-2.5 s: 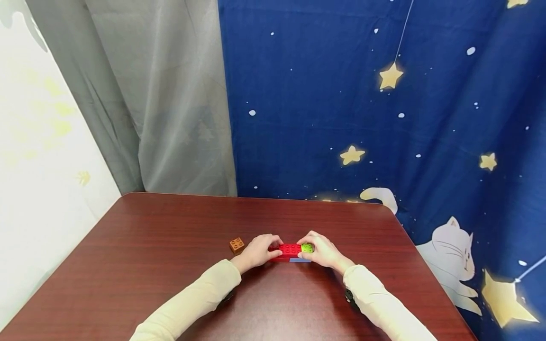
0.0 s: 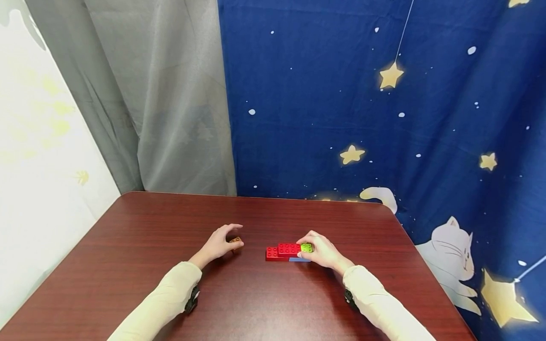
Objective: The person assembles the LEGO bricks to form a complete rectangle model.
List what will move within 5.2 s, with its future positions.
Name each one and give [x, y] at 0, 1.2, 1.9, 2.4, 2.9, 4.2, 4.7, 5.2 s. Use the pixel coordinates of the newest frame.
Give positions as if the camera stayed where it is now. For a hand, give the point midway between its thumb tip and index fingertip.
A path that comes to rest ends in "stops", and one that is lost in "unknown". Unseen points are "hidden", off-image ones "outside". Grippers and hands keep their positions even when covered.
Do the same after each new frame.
small orange LEGO brick: [235, 242] [237, 244] [244, 246] [252, 246] [259, 248] [272, 249] stops
left hand: [237, 236] [234, 246] [242, 248] [249, 248] [256, 249] [270, 250] stops

